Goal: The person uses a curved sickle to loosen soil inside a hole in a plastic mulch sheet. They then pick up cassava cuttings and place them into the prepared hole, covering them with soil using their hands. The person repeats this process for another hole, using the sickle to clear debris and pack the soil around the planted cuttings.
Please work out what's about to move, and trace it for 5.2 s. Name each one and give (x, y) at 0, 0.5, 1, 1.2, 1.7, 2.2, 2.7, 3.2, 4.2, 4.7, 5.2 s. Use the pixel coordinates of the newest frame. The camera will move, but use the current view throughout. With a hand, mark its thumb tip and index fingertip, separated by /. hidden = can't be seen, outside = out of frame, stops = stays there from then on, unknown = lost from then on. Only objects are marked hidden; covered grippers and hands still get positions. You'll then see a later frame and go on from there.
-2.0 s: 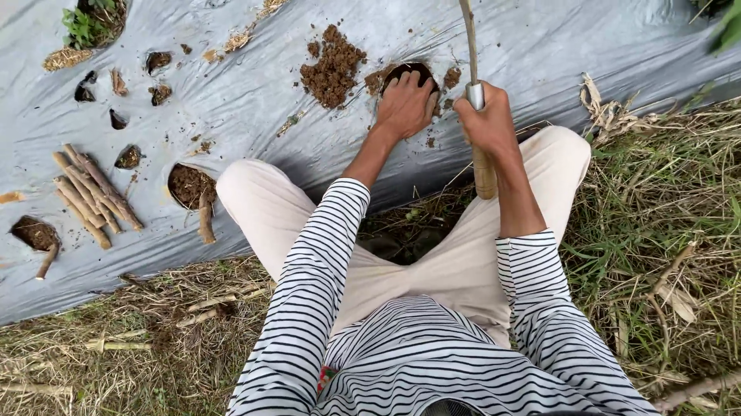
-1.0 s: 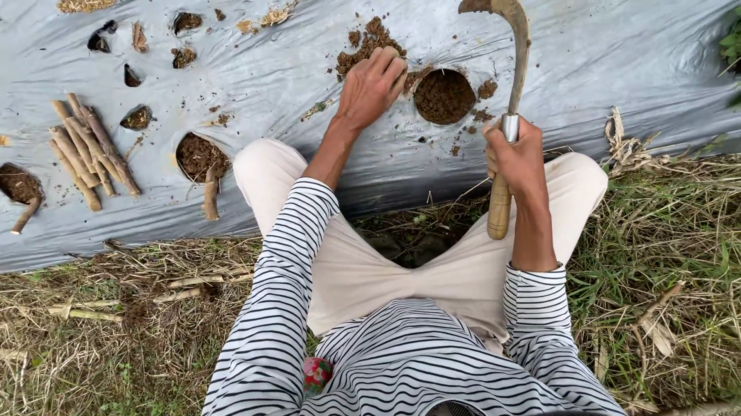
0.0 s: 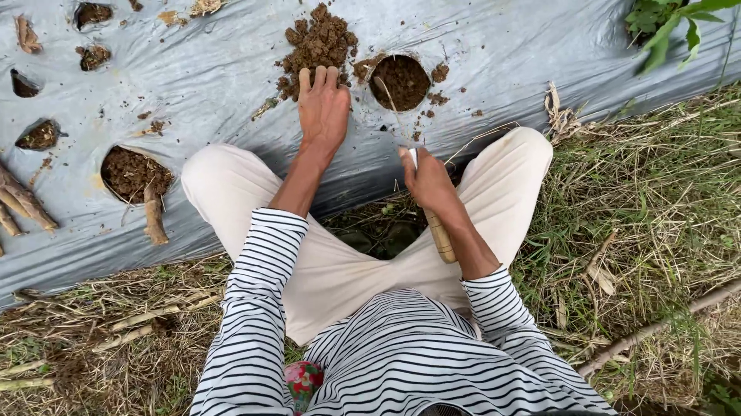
curved sickle with wooden handle: (412, 155) (430, 156) (421, 132) (444, 143) (423, 144) (413, 141) (428, 149) (425, 137) (446, 134) (447, 124) (464, 140)
left hand: (337, 92)/(338, 94) (329, 87)/(326, 82) (364, 123)/(375, 104) (363, 127)/(376, 106) (364, 133)/(374, 107) (369, 134)/(373, 107) (366, 137)/(375, 108) (367, 138)/(374, 109) (366, 123)/(373, 124) (381, 117)/(387, 116) (373, 124)/(381, 122)
right hand: (403, 154)/(416, 166) (420, 154)/(427, 176) (422, 127)/(414, 151) (444, 139)/(435, 164) (420, 141)/(413, 159) (414, 134)/(405, 154) (421, 149)/(420, 163) (416, 136)/(413, 158) (438, 130)/(443, 157) (439, 125)/(446, 149) (449, 141)/(468, 160)

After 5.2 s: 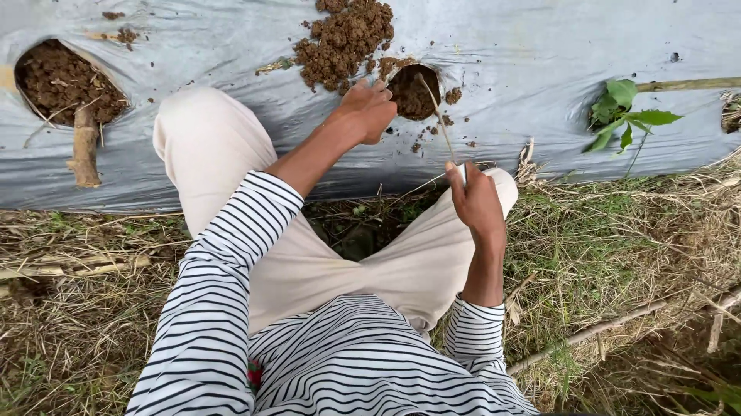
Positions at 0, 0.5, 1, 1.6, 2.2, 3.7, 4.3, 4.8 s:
curved sickle with wooden handle: (460, 171) (444, 189) (446, 173) (450, 184) (483, 185) (474, 160) (461, 188) (398, 159)
left hand: (366, 128)/(374, 130) (361, 120)/(373, 103) (360, 124)/(367, 118) (357, 128)/(362, 122) (416, 123)/(416, 100) (431, 121)/(430, 111) (349, 58)/(340, 20) (344, 100)/(354, 77)
right hand: (448, 168)/(456, 189) (433, 191)/(448, 207) (440, 175)/(447, 187) (441, 184)/(445, 199) (475, 177)/(469, 205) (472, 155)/(456, 176) (450, 190)/(443, 196) (392, 161)/(401, 177)

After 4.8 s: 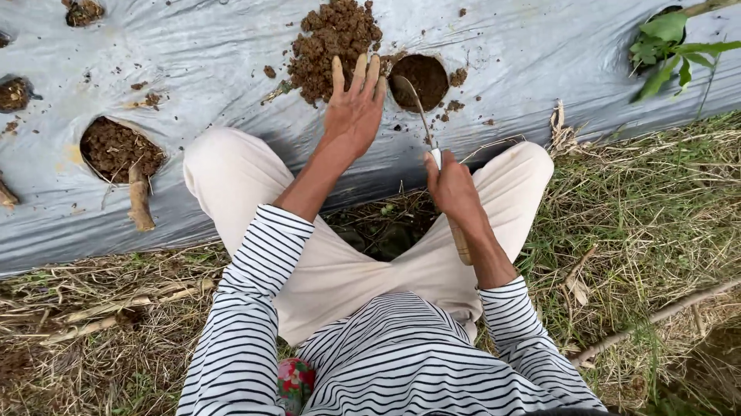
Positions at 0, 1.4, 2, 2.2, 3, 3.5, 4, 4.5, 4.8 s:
curved sickle with wooden handle: (435, 155) (458, 160) (467, 152) (459, 143) (453, 152) (458, 157) (447, 134) (460, 150) (462, 158)
left hand: (372, 104)/(378, 79) (373, 112)/(377, 96) (378, 117)/(382, 106) (369, 124)/(385, 108) (369, 134)/(381, 118) (365, 137)/(393, 108) (373, 146)/(398, 101) stops
right hand: (429, 158)/(440, 172) (450, 158)/(445, 184) (456, 150)/(456, 175) (448, 141)/(449, 165) (444, 150)/(443, 173) (447, 160)/(456, 170) (438, 133)/(436, 154) (444, 150)/(448, 169) (449, 159)/(448, 184)

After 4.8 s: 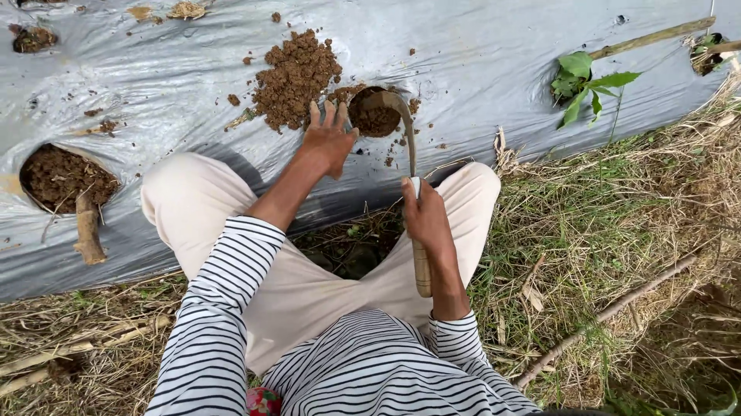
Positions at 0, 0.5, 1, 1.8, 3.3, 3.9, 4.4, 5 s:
curved sickle with wooden handle: (415, 181) (404, 104) (382, 93) (407, 116) stops
bundle of cassava cuttings: hidden outside outside outside (29, 141) (189, 223) (379, 286) (463, 305)
left hand: (334, 179)/(353, 133) (348, 153)/(352, 137) (321, 147)/(320, 138) (212, 222)/(204, 215) (53, 143)/(45, 147) (197, 241)/(154, 241) (381, 309)/(340, 280) (443, 298)/(435, 295)
right hand: (403, 182)/(404, 205) (390, 102)/(402, 107) (365, 106)/(388, 96) (181, 219)/(186, 206) (38, 149)/(52, 143) (215, 245)/(220, 221) (365, 303)/(368, 291) (447, 326)/(450, 314)

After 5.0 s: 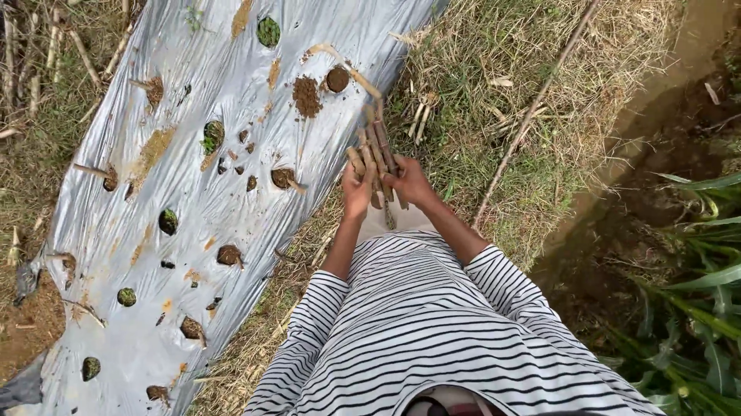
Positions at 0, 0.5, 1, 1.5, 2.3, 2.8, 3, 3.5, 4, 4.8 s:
bundle of cassava cuttings: (375, 159) (398, 162) (392, 153) (391, 125) (422, 106) (423, 81) (424, 77) (431, 57) (431, 55) (352, 38)
left hand: (372, 164)/(369, 165) (390, 168)/(386, 164) (391, 164)/(387, 164) (397, 150)/(387, 140) (422, 118)/(413, 119) (425, 100)/(421, 97) (428, 97)/(423, 93) (428, 85)/(425, 82) (438, 77)/(432, 73) (364, 54)/(358, 56)
right hand: (383, 176)/(383, 168) (399, 183)/(403, 176) (406, 179)/(403, 167) (404, 156)/(405, 138) (447, 116)/(431, 104) (450, 91)/(439, 80) (451, 89)/(435, 77) (450, 75)/(440, 57) (457, 74)/(445, 68) (378, 47)/(366, 40)

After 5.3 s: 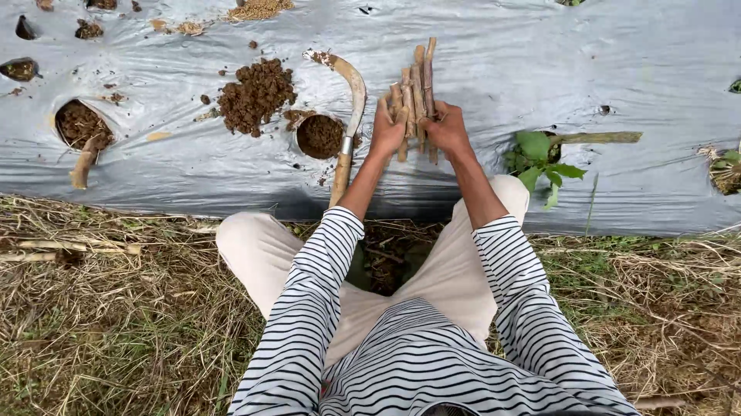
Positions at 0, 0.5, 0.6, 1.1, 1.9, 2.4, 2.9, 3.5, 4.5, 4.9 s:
bundle of cassava cuttings: (412, 101) (399, 105) (395, 99) stops
single dark cassava cutting: (430, 106) (425, 111) (425, 111) (420, 103) (386, 133) (340, 154) (323, 153) (336, 152) (325, 176) (323, 170)
left hand: (407, 107)/(394, 93) (380, 120)/(371, 99) (381, 130)/(372, 108) (396, 132)/(403, 101) (293, 135)/(292, 155) (316, 160)/(319, 165) (293, 149)/(299, 129) (319, 143)/(325, 128) (307, 164)/(309, 160) (302, 166)/(305, 164)
right hand: (421, 119)/(420, 108) (436, 122)/(435, 114) (437, 120)/(438, 111) (421, 116)/(429, 115) (378, 146)/(389, 135) (341, 154)/(341, 158) (320, 156)/(325, 153) (348, 156)/(328, 154) (335, 193)/(321, 178) (330, 184)/(319, 171)

